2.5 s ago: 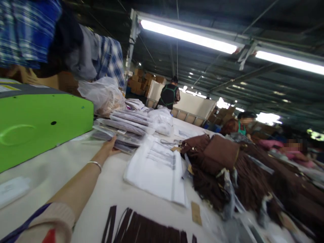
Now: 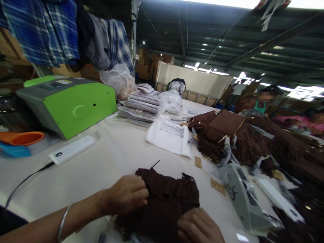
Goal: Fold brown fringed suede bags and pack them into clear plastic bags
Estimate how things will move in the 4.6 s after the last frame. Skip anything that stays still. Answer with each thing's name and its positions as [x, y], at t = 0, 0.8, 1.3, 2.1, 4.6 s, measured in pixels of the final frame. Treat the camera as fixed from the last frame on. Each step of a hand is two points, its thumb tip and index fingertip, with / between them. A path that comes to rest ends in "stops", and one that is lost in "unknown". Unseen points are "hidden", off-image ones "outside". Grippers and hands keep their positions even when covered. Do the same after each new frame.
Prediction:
brown fringed suede bag: [161, 208] [157, 202] [156, 204] [161, 215] [149, 175]
left hand: [146, 198]/[149, 194] [148, 157]/[151, 158] [155, 165]/[155, 165] [173, 191]/[178, 176] [146, 152]/[155, 146]
right hand: [178, 227]/[174, 223] [151, 187]/[143, 178] [161, 193]/[155, 193] [192, 185]/[189, 185] [171, 165]/[166, 157]

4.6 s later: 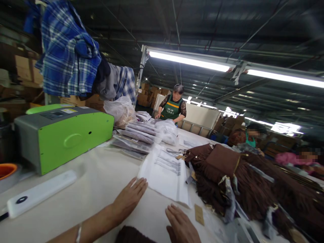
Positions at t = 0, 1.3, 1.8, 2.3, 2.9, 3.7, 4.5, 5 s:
clear plastic bag with printed text: [166, 173] [166, 173] [166, 173] [166, 173] [166, 173] [164, 166] [162, 171] [164, 169]
stack of plastic-wrapped bags: [136, 140] [136, 140] [140, 134] [143, 132] [143, 130] stops
left hand: [137, 197]/[149, 188] [129, 147]/[130, 156] [138, 139]/[140, 141] [142, 137]/[142, 138] [158, 194]/[159, 187] [166, 182]/[165, 180] [163, 188]/[164, 192] [164, 188]/[166, 190]

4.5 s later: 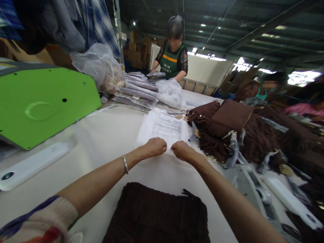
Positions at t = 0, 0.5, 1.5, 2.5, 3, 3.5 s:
clear plastic bag with printed text: [163, 132] [165, 130] [164, 138] [163, 152] [163, 164] [165, 165]
left hand: [164, 148]/[165, 151] [165, 148]/[167, 149] [131, 142]/[135, 139] [137, 155]/[134, 161] [133, 168]/[132, 176] [133, 176]/[133, 182]
right hand: [176, 150]/[172, 152] [170, 151]/[173, 150] [199, 162]/[194, 161] unknown

